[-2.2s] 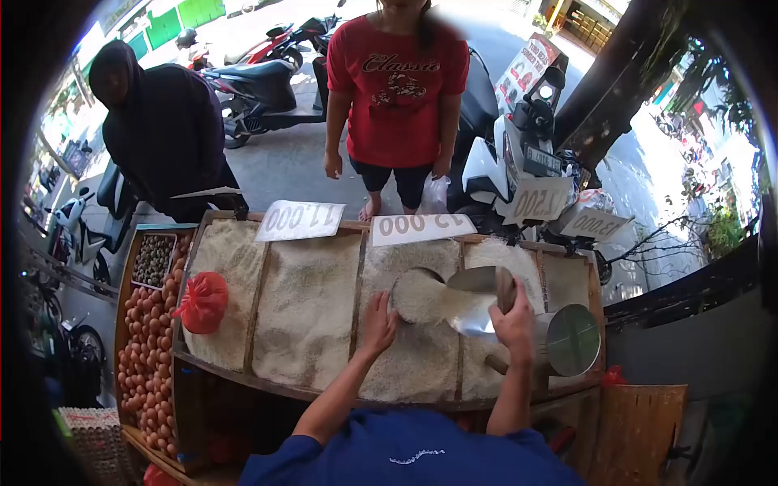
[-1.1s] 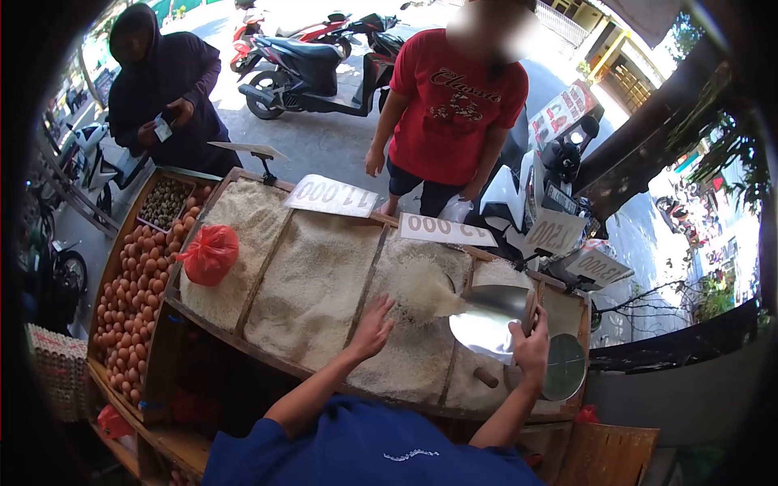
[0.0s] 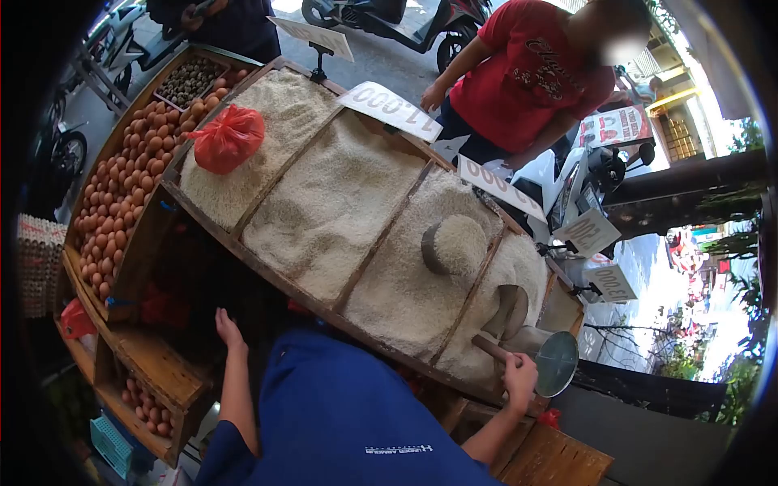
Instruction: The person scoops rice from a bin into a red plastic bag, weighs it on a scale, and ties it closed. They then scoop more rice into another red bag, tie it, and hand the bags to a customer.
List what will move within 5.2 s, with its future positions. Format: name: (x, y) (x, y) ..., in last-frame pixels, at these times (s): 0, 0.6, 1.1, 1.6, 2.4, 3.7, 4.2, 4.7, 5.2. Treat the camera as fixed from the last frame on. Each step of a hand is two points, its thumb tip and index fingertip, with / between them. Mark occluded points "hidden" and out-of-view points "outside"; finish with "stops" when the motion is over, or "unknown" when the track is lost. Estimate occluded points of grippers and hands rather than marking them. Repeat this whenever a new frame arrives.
wooden leveling stick: (494, 350) (496, 237) (470, 240) (476, 227) (348, 223) hidden hidden (354, 222) (354, 222)
red plastic rice bag: hidden hidden hidden hidden (164, 305) (150, 308) (142, 305) (179, 295) (252, 323)
left hand: (222, 309)/(218, 305) (235, 295)/(214, 281) (237, 345)/(222, 342) (239, 334)/(219, 330) (175, 305)/(172, 313) (145, 322)/(155, 329) (147, 311)/(157, 314) (151, 294)/(162, 304) (188, 354)/(207, 322)
right hand: (511, 355)/(515, 358) (492, 265)/(504, 254) (475, 273)/(484, 254) (480, 267)/(489, 248) (344, 221)/(363, 205) (150, 292)/(154, 294) (135, 305)/(143, 301) (160, 313)/(171, 315) (309, 324)/(302, 288)

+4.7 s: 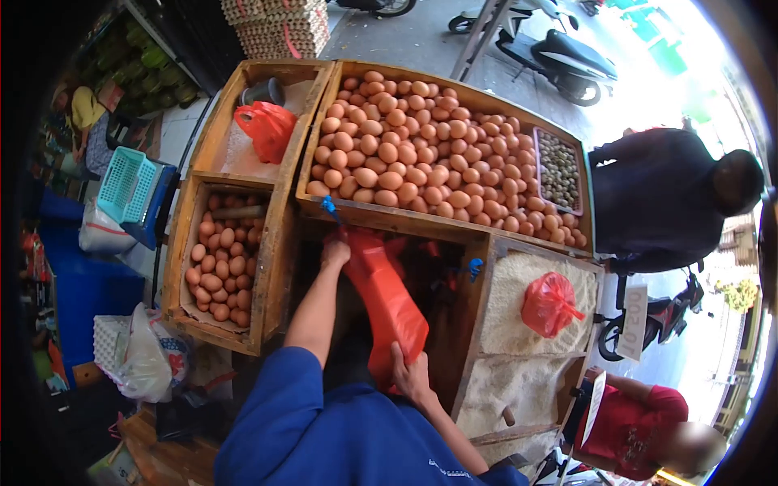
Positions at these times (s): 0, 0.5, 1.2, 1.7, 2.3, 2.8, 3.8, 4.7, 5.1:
red plastic rice bag: (389, 310) (479, 474) (455, 482) outside outside outside outside (415, 455) (411, 470)
left hand: (347, 234)/(339, 245) (457, 478)/(471, 459) (447, 478)/(450, 469) outside outside outside outside unknown
right hand: (394, 345)/(394, 351) outside/(499, 469) outside outside outside outside outside (423, 464)/(420, 459) (418, 480)/(412, 473)

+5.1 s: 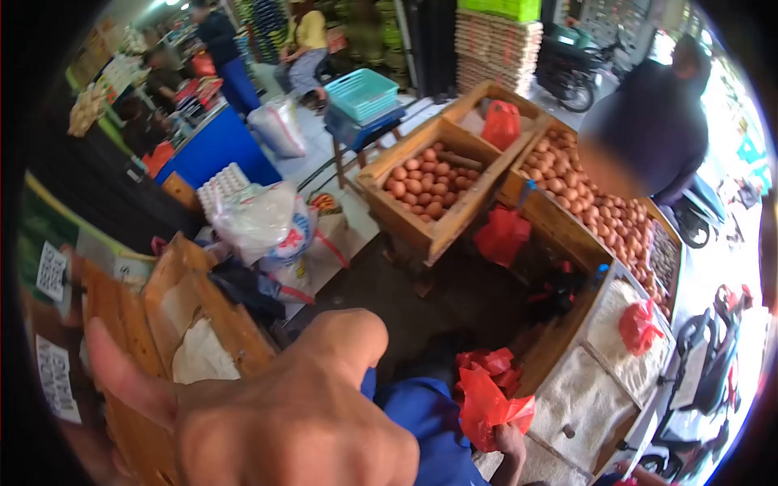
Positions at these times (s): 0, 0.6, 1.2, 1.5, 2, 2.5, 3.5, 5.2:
red plastic rice bag: (491, 409) (534, 476) outside outside outside outside outside outside
right hand: (491, 424)/(487, 417) (528, 471)/(529, 471) outside outside outside outside outside outside

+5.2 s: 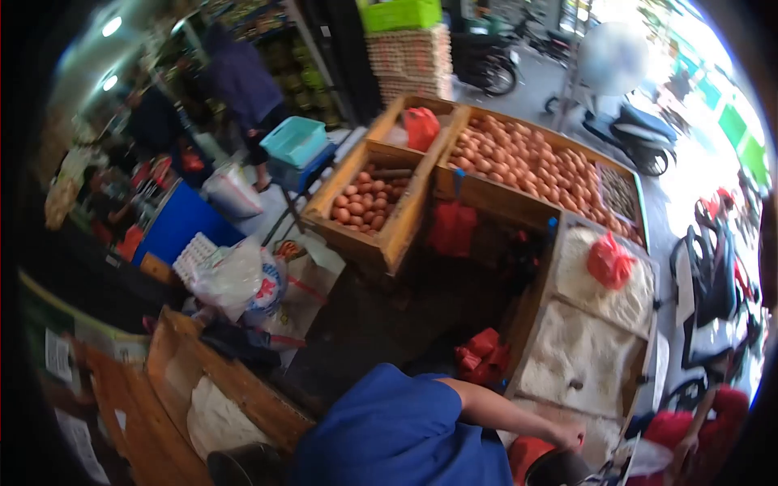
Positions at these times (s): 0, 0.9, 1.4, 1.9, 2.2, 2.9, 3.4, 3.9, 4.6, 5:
metal measuring cup: (557, 469) (578, 465) stops
red plastic rice bag: (526, 459) (546, 465) (544, 460) (542, 454) (541, 450) (536, 449) (538, 449) (542, 451) (545, 453) (555, 448)
right hand: outside/(610, 484) (554, 484)/outside unknown

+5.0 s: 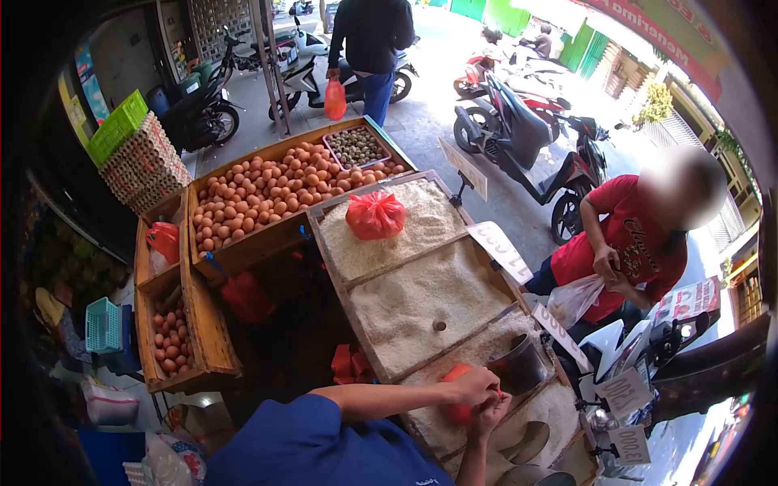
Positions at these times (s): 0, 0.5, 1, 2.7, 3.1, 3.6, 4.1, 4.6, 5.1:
red plastic rice bag: (464, 394) (481, 384) (433, 364) (82, 369) (52, 366) (61, 382) hidden (72, 397) (70, 401)
tied red bag of eggs: (376, 215) (376, 215) (366, 205) (96, 453) hidden hidden hidden hidden hidden
left hand: (495, 395)/(492, 390) (380, 208)/(361, 191) (380, 184)/(385, 184) unknown
right hand: (499, 396)/(495, 399) (537, 398)/(530, 398) (507, 376)/(496, 370) (80, 363)/(82, 361) (49, 359)/(51, 360) (57, 373)/(59, 373) unknown

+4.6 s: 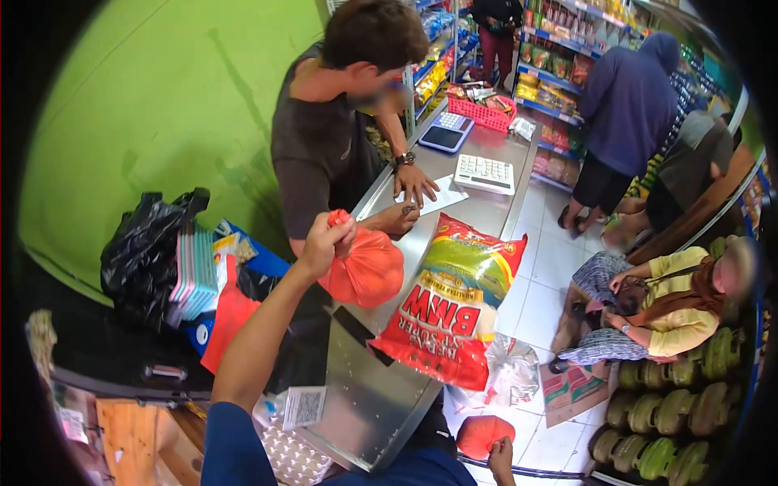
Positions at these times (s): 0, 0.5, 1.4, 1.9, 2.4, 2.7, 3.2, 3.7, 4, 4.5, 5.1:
red plastic rice bag: (484, 439) (496, 401) (493, 391) (551, 319) (498, 242) (411, 235) (300, 255) (314, 323) (307, 337) (327, 320) (323, 328)
tied red bag of eggs: (362, 267) (380, 255) (377, 263) (376, 265) stops
small black sign with white text: (362, 335) (362, 335) (362, 335) (362, 335) (362, 335) (362, 335) (355, 376) (357, 393) (356, 393) (367, 382) (367, 382)
left hand: (353, 218)/(338, 241) (376, 213)/(365, 231) (372, 228)/(365, 246) (366, 248)/(369, 246) (438, 350)/(425, 309) (375, 314)/(350, 285) (351, 379)/(309, 359) (355, 399)/(309, 386) (351, 404)/(308, 394) outside/(279, 479) outside
right hand: (497, 442)/(497, 445) (496, 410)/(497, 412) (503, 396)/(502, 398) (577, 327)/(575, 334) (567, 209)/(563, 213) (457, 198)/(457, 206) (301, 248)/(303, 246) (304, 311)/(308, 310) (298, 328)/(291, 302) (333, 324)/(323, 301) (320, 327)/(310, 303)

